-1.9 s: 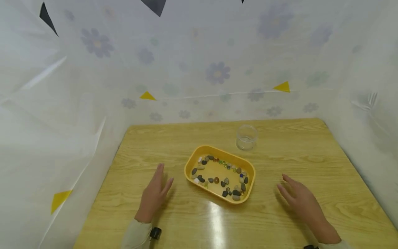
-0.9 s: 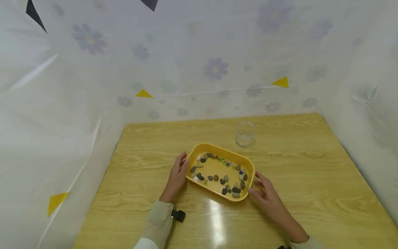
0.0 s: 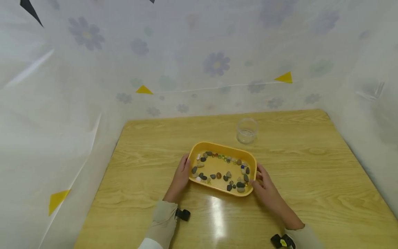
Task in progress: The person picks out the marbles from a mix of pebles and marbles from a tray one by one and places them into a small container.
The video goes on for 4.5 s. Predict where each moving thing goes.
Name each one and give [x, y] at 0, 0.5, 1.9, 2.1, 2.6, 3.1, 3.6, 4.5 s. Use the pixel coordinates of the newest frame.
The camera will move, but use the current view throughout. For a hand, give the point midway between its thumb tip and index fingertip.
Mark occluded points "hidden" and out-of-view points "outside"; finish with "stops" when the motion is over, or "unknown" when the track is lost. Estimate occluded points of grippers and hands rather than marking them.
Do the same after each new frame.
yellow-green glass marble: [209, 182] [209, 182] [209, 182] [209, 182] [209, 185] [210, 188] [210, 192] [228, 174]
left hand: [193, 157] [192, 162] [195, 164] stops
right hand: [256, 170] [255, 164] [227, 181] [223, 184] [218, 188] [218, 189] [219, 188] [235, 172]

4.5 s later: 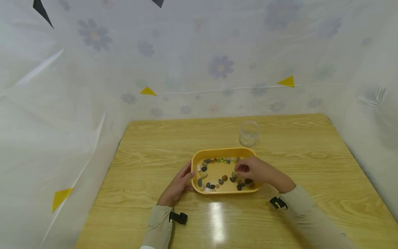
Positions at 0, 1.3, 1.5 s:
yellow-green glass marble: [235, 172] [258, 134] [257, 132]
right hand: [237, 173] [259, 136] [259, 134]

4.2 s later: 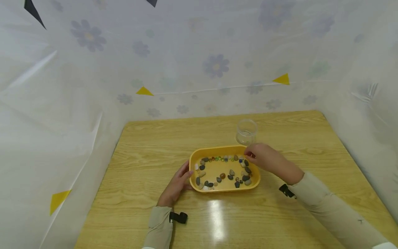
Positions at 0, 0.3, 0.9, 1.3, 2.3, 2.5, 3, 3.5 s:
amber glass marble: [251, 176] [251, 176] hidden hidden hidden hidden [248, 157] [252, 146]

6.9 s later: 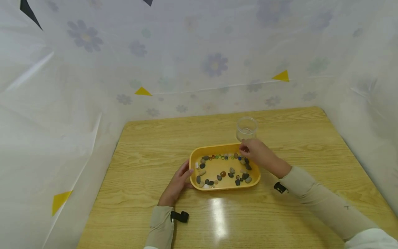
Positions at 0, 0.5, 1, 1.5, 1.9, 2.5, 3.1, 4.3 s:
dark blue glass marble: [239, 158] hidden hidden hidden hidden [239, 155] [243, 143] [253, 129]

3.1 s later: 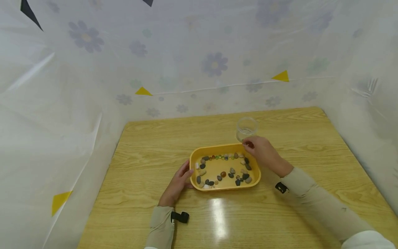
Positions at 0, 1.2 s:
dark blue glass marble: [243, 144] [254, 129]
right hand: [245, 146] [255, 130]

